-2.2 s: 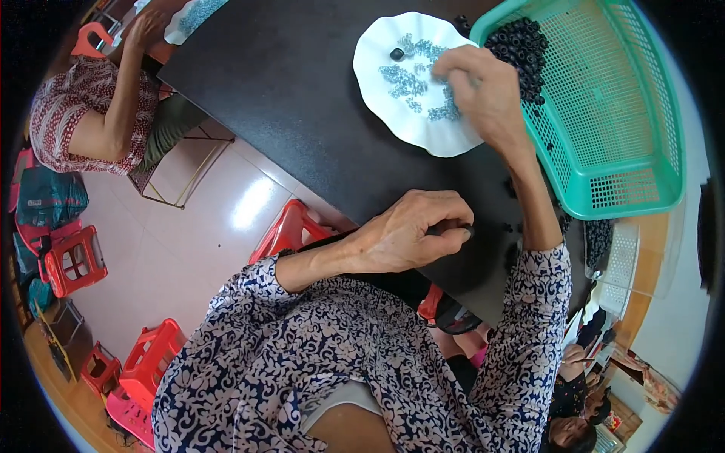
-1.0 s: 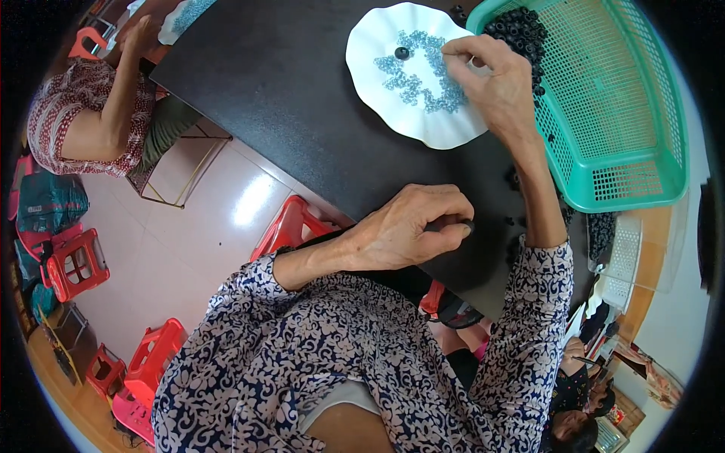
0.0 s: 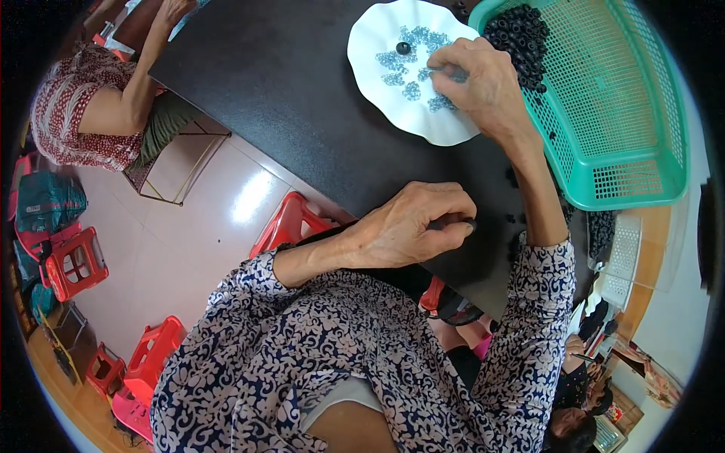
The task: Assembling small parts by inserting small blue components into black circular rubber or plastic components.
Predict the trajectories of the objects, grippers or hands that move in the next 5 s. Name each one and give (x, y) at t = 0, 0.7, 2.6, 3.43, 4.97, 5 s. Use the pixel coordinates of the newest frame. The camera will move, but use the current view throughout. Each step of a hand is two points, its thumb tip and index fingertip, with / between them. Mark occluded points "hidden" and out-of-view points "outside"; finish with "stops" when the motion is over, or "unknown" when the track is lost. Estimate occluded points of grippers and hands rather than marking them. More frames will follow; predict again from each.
black rubber ring: (470, 223) (474, 217) (507, 217) (496, 217) (489, 238) (489, 239)
small black plastic insert: (510, 217) (510, 217) (510, 217) (510, 217) (486, 231) (486, 232)
tiny translucent blue component: hidden (455, 77) (514, 216) hidden hidden hidden
left hand: (462, 232)/(466, 218) (469, 226)/(471, 211) (506, 217)/(506, 220) (495, 216)/(494, 220) (488, 243)/(487, 238) (488, 245)/(487, 239)
right hand: (439, 72)/(437, 65) (460, 88)/(460, 75) (514, 225)/(518, 213) (569, 216)/(568, 211) (491, 252)/(500, 238) (491, 253)/(499, 239)

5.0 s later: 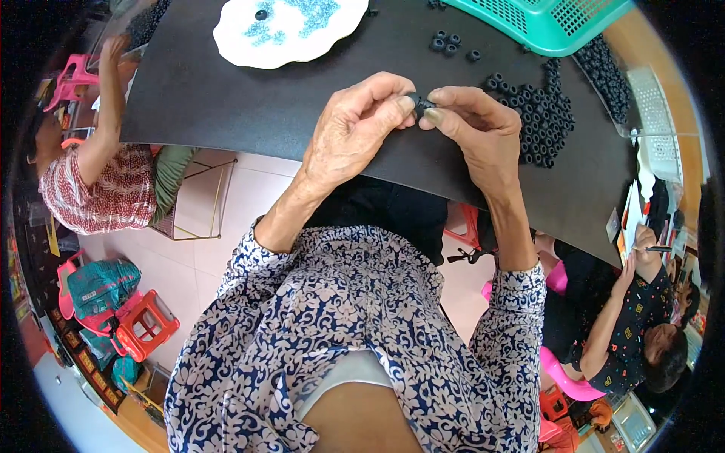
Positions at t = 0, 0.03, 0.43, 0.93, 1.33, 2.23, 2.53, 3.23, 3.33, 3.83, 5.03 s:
black rubber ring: (412, 100) (413, 101) (418, 116) (415, 124) (413, 127) (420, 135) (425, 112) (442, 104) (466, 104) hidden hidden
black rubber ring: (473, 55) (473, 55) (473, 55) (473, 55) (473, 55) (473, 55) (473, 55) (473, 55) (473, 55) (473, 55) (465, 41)
small black plastic insert: (427, 105) (428, 107) (431, 122) (424, 135) (421, 138) hidden hidden hidden hidden hidden hidden
left hand: (409, 104)/(415, 103) (410, 105)/(416, 104) (414, 120)/(418, 112) (411, 126)/(420, 120) (408, 128)/(416, 126) (413, 137)/(422, 135) (415, 107)/(429, 115) (430, 89)/(434, 116) (422, 86)/(430, 110) (417, 89)/(426, 105) (424, 92)/(433, 102)
right hand: (433, 118)/(433, 97) (433, 119)/(432, 98) (434, 131)/(434, 112) (427, 145)/(431, 128) (426, 145)/(430, 131) (421, 147)/(432, 123) (427, 137)/(435, 105) (444, 115)/(440, 96) (474, 114)/(470, 94) (609, 72)/(609, 69) (470, 45)/(466, 26)

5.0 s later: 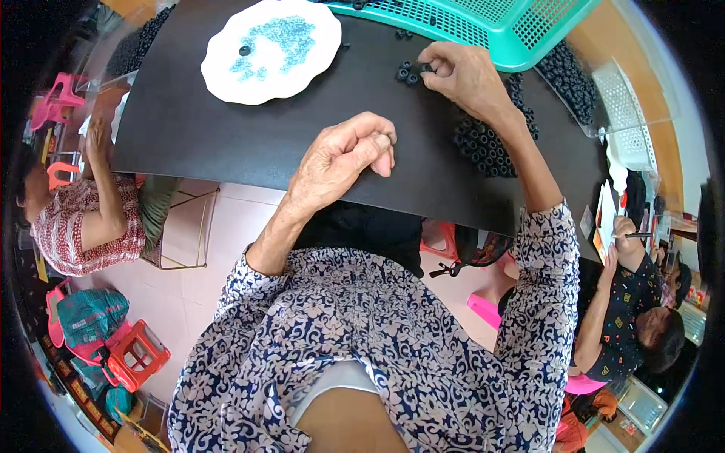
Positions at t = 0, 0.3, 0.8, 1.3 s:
black rubber ring: (427, 69) (399, 103) (384, 112) (381, 114)
left hand: (385, 137)/(394, 144) (371, 105)/(381, 107) (373, 114)/(383, 107) (374, 125)/(378, 114)
right hand: (430, 77)/(426, 58) (410, 115)/(394, 90) (400, 125)/(386, 102) (395, 127)/(388, 108)

